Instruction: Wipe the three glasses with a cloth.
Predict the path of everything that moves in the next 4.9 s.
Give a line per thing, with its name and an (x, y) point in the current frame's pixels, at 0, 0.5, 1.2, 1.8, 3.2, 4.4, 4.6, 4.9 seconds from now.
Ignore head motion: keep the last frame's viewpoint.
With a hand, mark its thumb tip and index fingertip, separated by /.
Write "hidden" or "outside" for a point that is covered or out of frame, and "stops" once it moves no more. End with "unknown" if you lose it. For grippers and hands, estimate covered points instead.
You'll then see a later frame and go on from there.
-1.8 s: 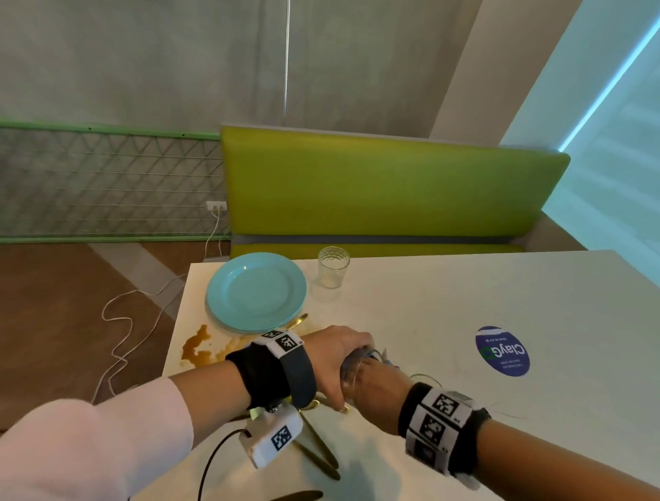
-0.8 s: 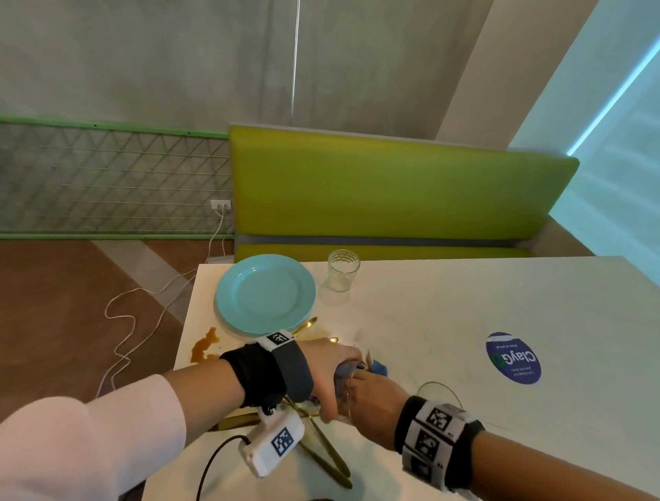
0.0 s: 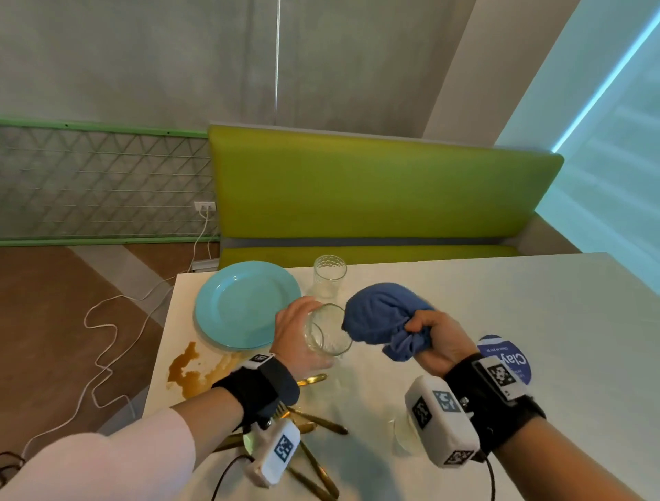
blue cloth: (386, 319) (430, 320) (454, 337) (481, 412) (406, 430) (389, 386) (390, 389) (423, 391)
clear drinking glass: (327, 331) (334, 313) (335, 303) stops
clear drinking glass: (406, 434) (406, 434) (406, 434) (433, 423) (417, 422) (409, 399) (408, 399) (427, 383)
left hand: (339, 359)/(325, 306) (354, 339)/(326, 301) (361, 325)/(311, 290) (434, 466)/(406, 383) (383, 425)/(417, 372) (376, 424)/(398, 396) (374, 426)/(397, 397) (406, 414)/(418, 364)
right hand: (407, 331)/(387, 314) (439, 326)/(425, 310) (461, 342)/(446, 324) (491, 400)/(475, 386) (406, 458)/(381, 432) (399, 411)/(373, 410) (412, 465)/(395, 448) (430, 402)/(413, 402)

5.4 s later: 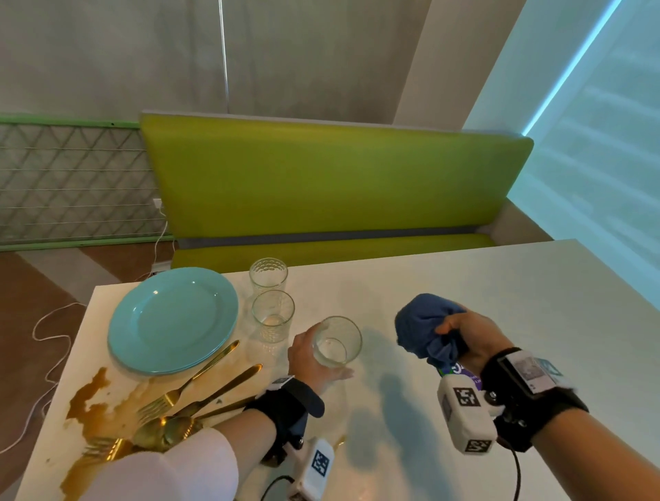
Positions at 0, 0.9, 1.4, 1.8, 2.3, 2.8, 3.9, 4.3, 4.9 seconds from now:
blue cloth: (428, 326) (382, 312) (371, 356) (375, 361) (382, 369) (430, 302) (390, 354) (387, 350) (401, 320)
clear drinking glass: (335, 343) (364, 331) (371, 362) (370, 386) (376, 360) (346, 329) (381, 306) (367, 298) (327, 292)
left hand: (357, 374)/(327, 328) (377, 343)/(379, 318) (363, 390)/(382, 339) (348, 405)/(384, 369) (376, 384)/(377, 334) (358, 355)/(333, 317) (394, 336)/(378, 295) (385, 325)/(366, 286) (340, 309)/(308, 289)
right hand: (441, 336)/(423, 316) (379, 330)/(362, 322) (379, 390)/(366, 367) unknown

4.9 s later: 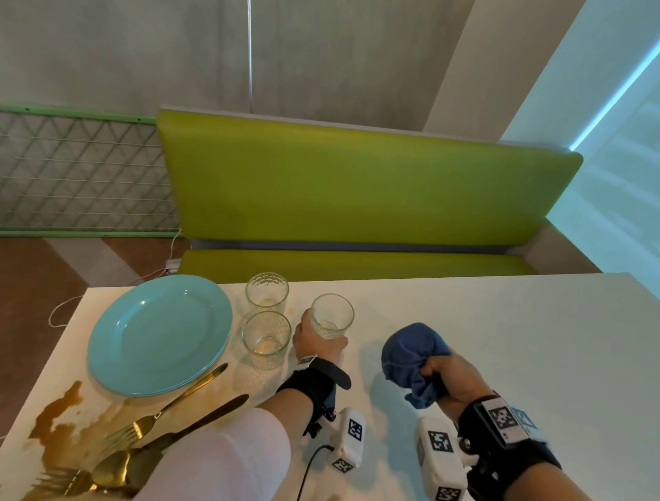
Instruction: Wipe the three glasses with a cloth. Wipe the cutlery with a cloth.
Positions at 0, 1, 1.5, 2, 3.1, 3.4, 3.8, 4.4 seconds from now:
blue cloth: (415, 362) (417, 376) outside outside outside outside outside outside
clear drinking glass: (331, 317) (314, 315) stops
left hand: (345, 338)/(312, 310) (341, 335)/(319, 344) (248, 450)/(239, 444) outside outside outside outside outside
right hand: (426, 378)/(410, 354) (422, 381)/(411, 367) (433, 483)/(395, 460) outside outside outside outside outside

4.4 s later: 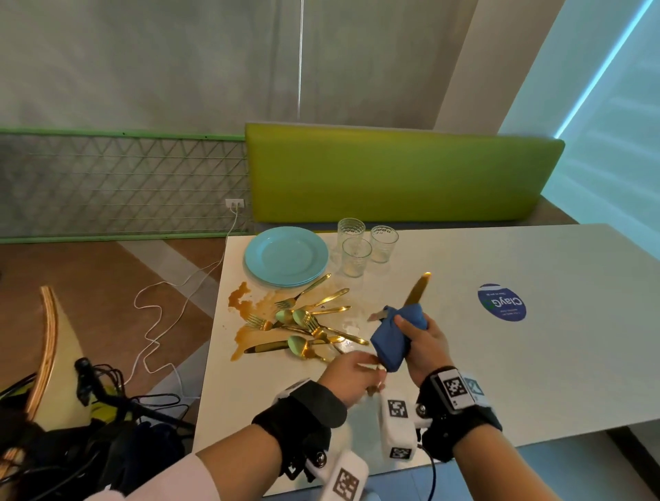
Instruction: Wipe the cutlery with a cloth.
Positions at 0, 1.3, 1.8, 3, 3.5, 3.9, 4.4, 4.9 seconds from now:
blue cloth: (395, 335) (358, 412) (410, 379) (427, 330) (377, 303) (332, 301) (309, 297) (301, 300)
gold knife: (404, 315) (326, 327) (317, 420) (316, 443) stops
gold spoon: (315, 354) (315, 354) (315, 354) (340, 334) (331, 290) (290, 273) (273, 270) (268, 270)
left hand: (380, 375)/(387, 368) (332, 327)/(330, 335) (311, 426)/(307, 426) (327, 361)/(317, 360) (330, 318)/(335, 323) (304, 313)/(309, 315) (281, 312)/(285, 307) (270, 304)/(278, 305)
right hand: (394, 321)/(396, 310) (344, 406)/(352, 372) (397, 369)/(412, 342) (427, 315)/(414, 314) (383, 273)/(372, 285) (335, 280)/(329, 281) (297, 281)/(310, 280) (304, 274)/(301, 281)

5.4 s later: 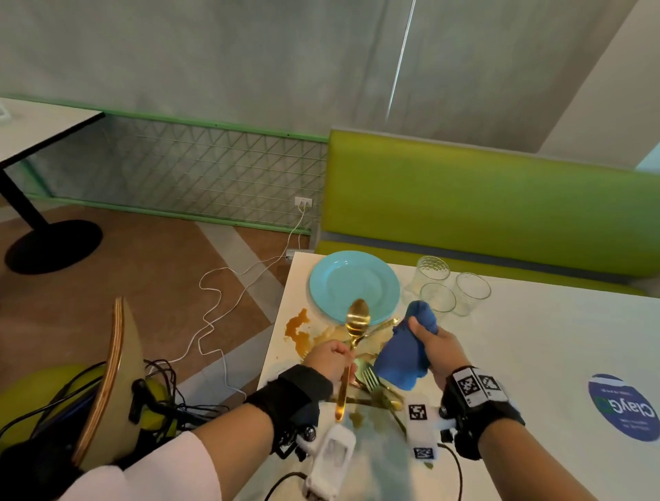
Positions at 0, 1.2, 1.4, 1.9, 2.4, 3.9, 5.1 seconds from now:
blue cloth: (405, 348) (446, 426) (478, 419) (479, 437) (500, 443) (447, 346) (426, 369)
gold spoon: (350, 354) (359, 382) (364, 473) outside stops
gold fork: (386, 403) (386, 403) (386, 403) (386, 403) (395, 421) (379, 398) (432, 340)
left hand: (354, 356)/(355, 358) (353, 381)/(347, 375) (349, 472)/(344, 469) outside (398, 413)/(382, 407) (390, 381)/(386, 384) (407, 383)/(406, 392)
right hand: (405, 319)/(402, 330) (420, 401)/(432, 397) (455, 392)/(469, 392) (456, 409)/(471, 413) (475, 412)/(488, 420) (439, 326)/(447, 334) (427, 345)/(421, 350)

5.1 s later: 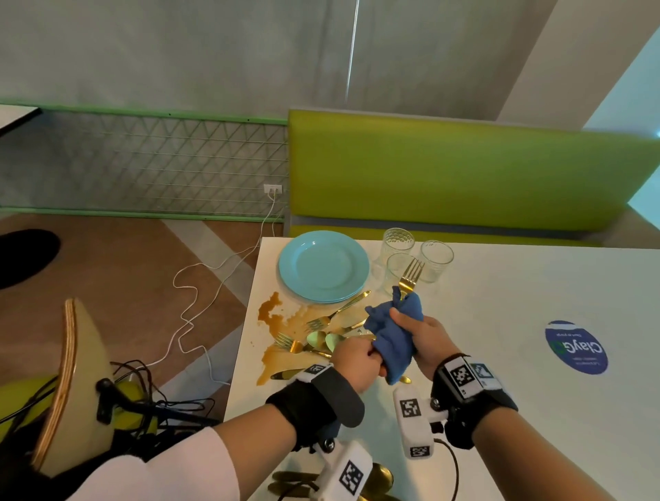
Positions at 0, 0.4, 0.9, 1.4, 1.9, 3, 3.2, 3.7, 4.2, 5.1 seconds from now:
blue cloth: (393, 333) (394, 346) (390, 360) (408, 390) (426, 373) (479, 392) (473, 388) (409, 348) (353, 319) (384, 308)
gold fork: (397, 305) (395, 310) (374, 321) (325, 321) (343, 453) (359, 462) hidden hidden hidden hidden
gold spoon: (338, 344) (338, 344) (338, 344) (338, 344) (338, 344) (381, 331) (375, 320) (324, 296) (318, 308) (347, 324)
left hand: (376, 347)/(376, 357) (379, 358)/(377, 363) (379, 320)/(378, 323) (331, 306)/(329, 309) (344, 457)/(340, 453) (356, 367)/(362, 355) (351, 344)/(354, 343) (328, 330)/(318, 338) (332, 322)/(339, 327) (361, 337)/(362, 348)
right hand: (392, 310)/(387, 315) (382, 319)/(383, 331) (366, 339)/(377, 347) (382, 376)/(393, 371) (402, 354)/(417, 357) (461, 374)/(471, 374) (455, 370)/(465, 371) (390, 332)/(402, 331) (368, 288)/(353, 287) (377, 287)/(383, 296)

